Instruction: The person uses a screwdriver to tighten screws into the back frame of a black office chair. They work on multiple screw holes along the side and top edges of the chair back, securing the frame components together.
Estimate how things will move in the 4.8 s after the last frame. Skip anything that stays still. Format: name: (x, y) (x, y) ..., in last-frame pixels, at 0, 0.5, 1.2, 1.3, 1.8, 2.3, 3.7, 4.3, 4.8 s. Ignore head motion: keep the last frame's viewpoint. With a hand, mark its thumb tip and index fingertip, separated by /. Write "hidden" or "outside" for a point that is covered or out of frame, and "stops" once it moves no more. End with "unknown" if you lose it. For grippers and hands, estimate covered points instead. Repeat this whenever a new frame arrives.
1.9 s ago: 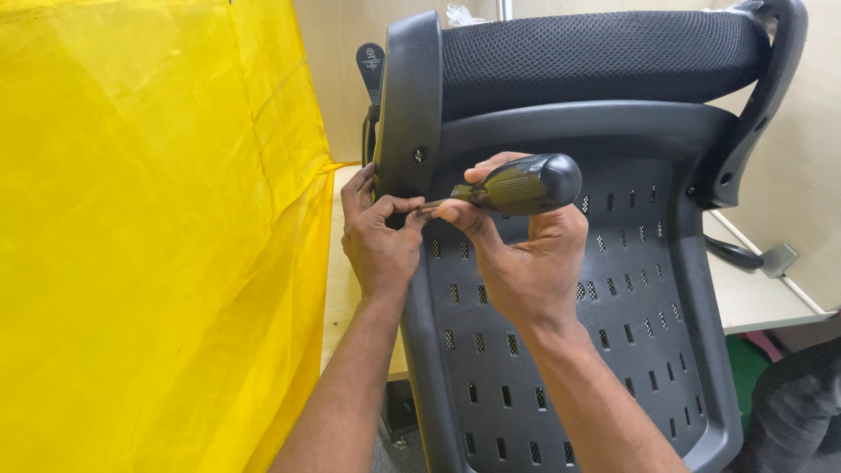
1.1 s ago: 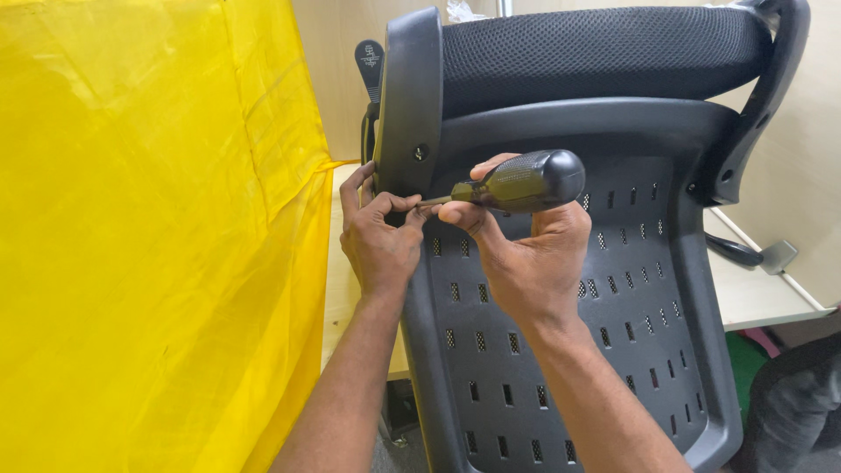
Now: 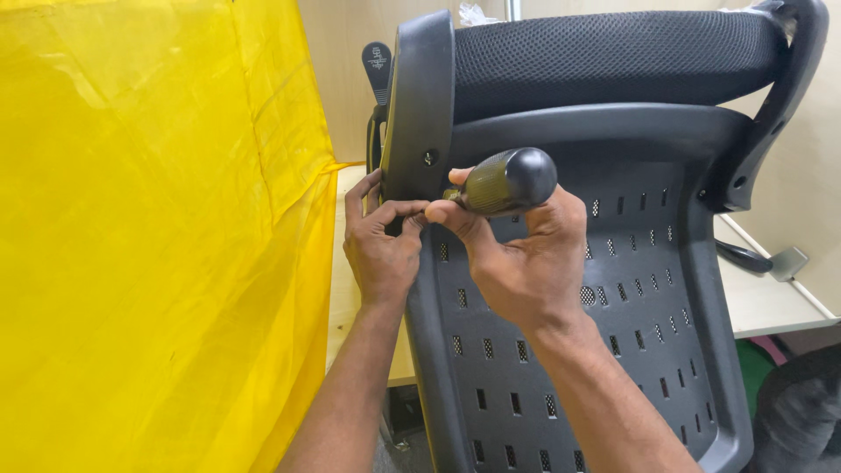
black-handled screwdriver: (491, 187) (494, 199) (506, 179) (495, 188) (494, 203) (509, 201) (507, 197) (494, 183) (510, 180)
right hand: (439, 208)/(454, 189) (426, 224)/(451, 196) (451, 197)/(463, 173) (441, 208)/(459, 180) (463, 215)/(451, 196) (436, 223)/(464, 195) (461, 209)/(460, 194) (433, 206)/(467, 186) (441, 217)/(475, 177)

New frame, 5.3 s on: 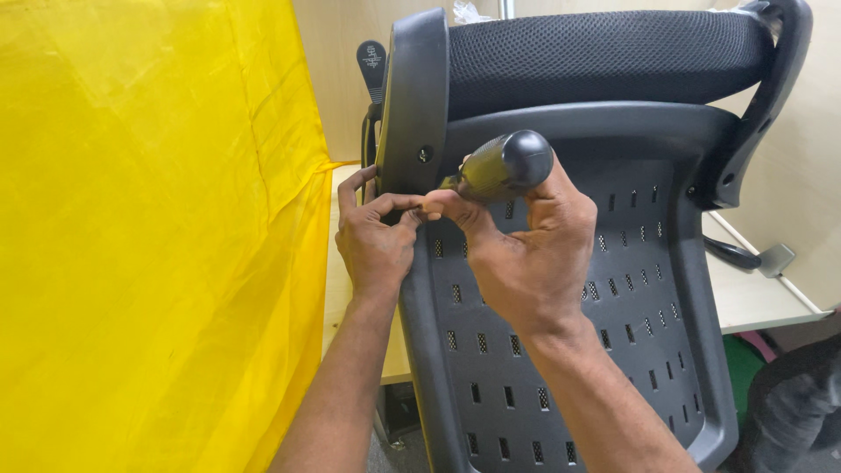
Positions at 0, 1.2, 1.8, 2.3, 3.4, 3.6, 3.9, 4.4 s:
black-handled screwdriver: (491, 171) (474, 162) (497, 161) (477, 173) (464, 187) (507, 215) (491, 198) (509, 211)
left hand: (429, 209)/(418, 193) (425, 207)/(417, 194) (440, 210)/(417, 199) (410, 211)/(415, 197) (430, 208)/(417, 203) (424, 213)/(420, 207) (422, 212)/(418, 205) (434, 213)/(420, 209)
right hand: (435, 195)/(464, 176) (408, 207)/(447, 176) (454, 192)/(454, 161) (417, 204)/(443, 170) (434, 233)/(445, 177) (435, 177)/(461, 209) (424, 197)/(449, 187) (453, 172)/(469, 208)

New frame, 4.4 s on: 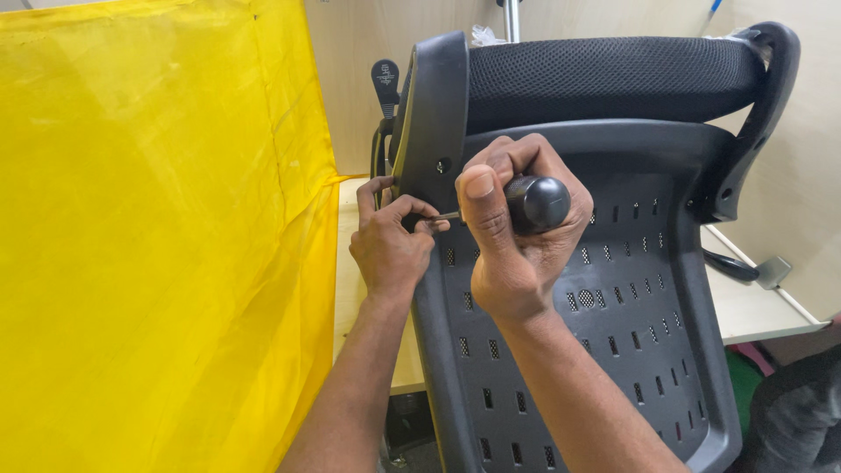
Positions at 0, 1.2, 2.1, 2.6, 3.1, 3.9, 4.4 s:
black-handled screwdriver: (524, 206) (458, 210) (456, 214) (507, 196) (527, 205) (454, 201) (526, 225)
left hand: (443, 219)/(430, 216) (454, 218)/(435, 207) (451, 217)/(430, 210) (442, 212)/(427, 215) (452, 216)/(426, 219) (434, 215)/(430, 209) (425, 220)/(428, 216)
right hand: (476, 172)/(487, 205) (560, 146)/(528, 224) (530, 147)/(529, 248) (520, 217)/(512, 182) (561, 176)/(507, 214) (491, 181)/(462, 192) (487, 199)/(472, 241)

